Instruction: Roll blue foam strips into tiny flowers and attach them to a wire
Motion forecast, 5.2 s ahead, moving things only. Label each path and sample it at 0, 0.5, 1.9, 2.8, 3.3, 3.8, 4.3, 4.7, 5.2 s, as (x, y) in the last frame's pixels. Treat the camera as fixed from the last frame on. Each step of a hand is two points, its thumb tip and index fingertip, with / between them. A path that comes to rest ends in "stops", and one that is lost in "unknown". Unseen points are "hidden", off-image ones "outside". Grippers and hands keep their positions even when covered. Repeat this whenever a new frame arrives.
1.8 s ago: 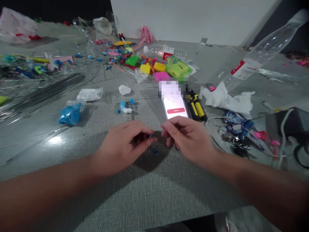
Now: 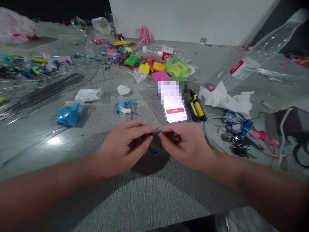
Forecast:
tiny blue foam petal: hidden hidden hidden hidden (154, 149) (154, 145) (154, 149) (154, 153) (154, 157)
left hand: (150, 139)/(160, 133) (151, 141)/(158, 138) (155, 137)/(155, 145) (155, 146)/(156, 150) (154, 146)/(152, 154) (155, 145)/(150, 153) (153, 147)/(152, 153) (153, 146)/(150, 152) (151, 156)/(147, 162)
right hand: (161, 136)/(161, 141) (164, 134)/(156, 132) (161, 135)/(163, 141) (156, 150)/(151, 148) (158, 152)/(148, 149) (159, 147)/(153, 146) (157, 151)/(153, 150) (158, 151)/(153, 152) (158, 158)/(155, 156)

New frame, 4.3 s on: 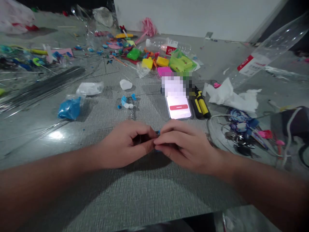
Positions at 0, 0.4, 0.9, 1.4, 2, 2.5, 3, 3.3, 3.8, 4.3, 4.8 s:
tiny blue foam flower: (158, 149) (158, 149) (158, 149) (158, 149) (158, 149) (159, 149) (162, 149) (162, 146) (164, 154) (164, 156) (163, 157)
tiny blue foam petal: (157, 145) (157, 149) (157, 153) (159, 158) (160, 140) (179, 131) (171, 153) (169, 150) (168, 157) hidden hidden
left hand: (156, 143)/(154, 149) (156, 142)/(153, 149) (154, 152)/(149, 158) (157, 156)/(155, 159) (149, 145)/(150, 146) (159, 154)/(161, 148) (162, 155)/(162, 153) (160, 155)/(162, 148) (160, 166)/(163, 159) (161, 166)/(162, 160) (159, 161)/(163, 161)
right hand: (160, 147)/(156, 146) (162, 147)/(157, 148) (161, 154)/(158, 152) (161, 167)/(160, 150) (161, 143)/(158, 140) (176, 133)/(172, 139) (172, 160)/(177, 164) (170, 155)/(177, 161) (168, 166)/(181, 165) (169, 174)/(183, 169) (168, 174)/(185, 169)

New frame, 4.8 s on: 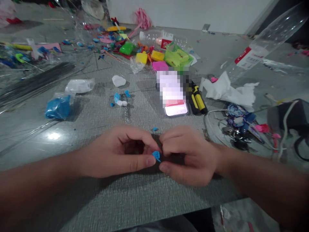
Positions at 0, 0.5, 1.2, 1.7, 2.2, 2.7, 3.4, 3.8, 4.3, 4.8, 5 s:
tiny blue foam flower: (156, 156) (156, 160) (156, 151) (152, 148) stops
small blue foam lump: (155, 129) (155, 129) (155, 129) (153, 129) (152, 129) (152, 127) hidden hidden (150, 125) (152, 129) (152, 129)
left hand: (153, 160)/(157, 160) (154, 168)/(159, 165) (154, 158)/(155, 154) (152, 152)/(154, 147) (154, 134)/(147, 140) (154, 132)/(154, 133) (153, 134)/(151, 140) (148, 133)/(149, 131) (149, 128)/(149, 125) (150, 129)/(151, 132) (148, 130)/(148, 136)
right hand: (162, 173)/(180, 167) (157, 174)/(177, 168) (163, 138)/(170, 143) (157, 131)/(157, 131) (156, 131)/(152, 131) (159, 132)/(154, 130) (159, 135)/(160, 137) (163, 121)/(166, 128) (162, 121)/(155, 121) (157, 130)/(152, 129) (156, 132)/(152, 129)

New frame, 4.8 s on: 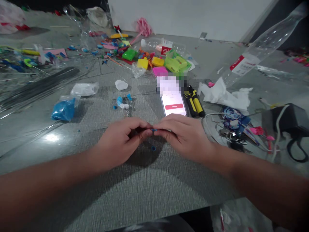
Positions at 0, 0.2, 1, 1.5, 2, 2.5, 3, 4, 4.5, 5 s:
small blue foam lump: (153, 130) (153, 131) hidden hidden hidden hidden (147, 127) stops
left hand: (151, 130)/(152, 134) (150, 132)/(149, 137) (146, 134)/(150, 132) (149, 130)/(151, 129) (154, 141)/(152, 148) (154, 140)/(153, 147) (153, 142)/(150, 149) (150, 140)/(149, 146) (153, 159)/(156, 143) (152, 151)/(157, 147)
right hand: (158, 132)/(153, 131) (157, 134)/(153, 131) (158, 126)/(158, 126) (157, 127)/(158, 132) (155, 143)/(149, 141) (157, 141)/(150, 141) (155, 147)/(160, 142) (159, 134)/(159, 135) (164, 127)/(163, 129) (167, 129)/(159, 128)

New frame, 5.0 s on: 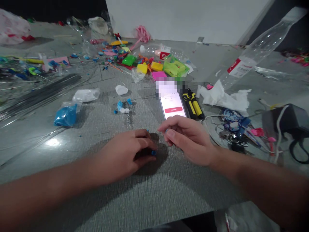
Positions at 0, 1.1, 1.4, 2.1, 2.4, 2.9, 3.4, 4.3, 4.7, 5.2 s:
tiny blue foam flower: (154, 153) (156, 144) (157, 143) (155, 146) (154, 147) (155, 151) (158, 160) (155, 152) stops
left hand: (152, 155)/(157, 151) (156, 151)/(162, 146) (155, 148)/(164, 144) (155, 152)/(163, 149) (156, 155)/(162, 151) (154, 160)/(156, 150) (153, 172)/(160, 162) (153, 155)/(157, 151) (143, 138)/(146, 131) (144, 136)/(144, 133)
right hand: (166, 133)/(159, 133) (167, 149)/(168, 156) (166, 156)/(169, 161) (160, 155)/(173, 160) (160, 153)/(180, 158) (161, 162)/(187, 161) (162, 169)/(187, 168) (158, 133)/(175, 142) (157, 135)/(172, 142) (157, 136)/(166, 142)

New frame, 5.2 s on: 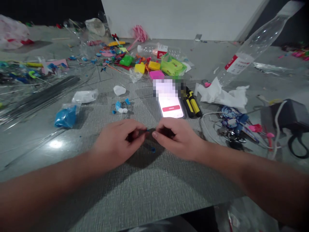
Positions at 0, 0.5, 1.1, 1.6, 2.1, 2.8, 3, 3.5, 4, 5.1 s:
left hand: (143, 134)/(143, 132) (146, 138)/(147, 137) (147, 139)/(150, 135) (146, 139)/(152, 135) (147, 137)/(150, 134) (143, 134)/(149, 130) (144, 135)/(149, 131) (151, 131)/(152, 135) (152, 138)/(153, 144) (150, 145)/(150, 137)
right hand: (155, 134)/(163, 139) (151, 139)/(153, 140) (153, 139)/(153, 139) (154, 138)/(153, 141) (157, 126)/(158, 133) (152, 132)/(152, 135) (155, 130)/(151, 131) (153, 133)/(154, 132) (156, 142)/(144, 139) (154, 149)/(150, 132)

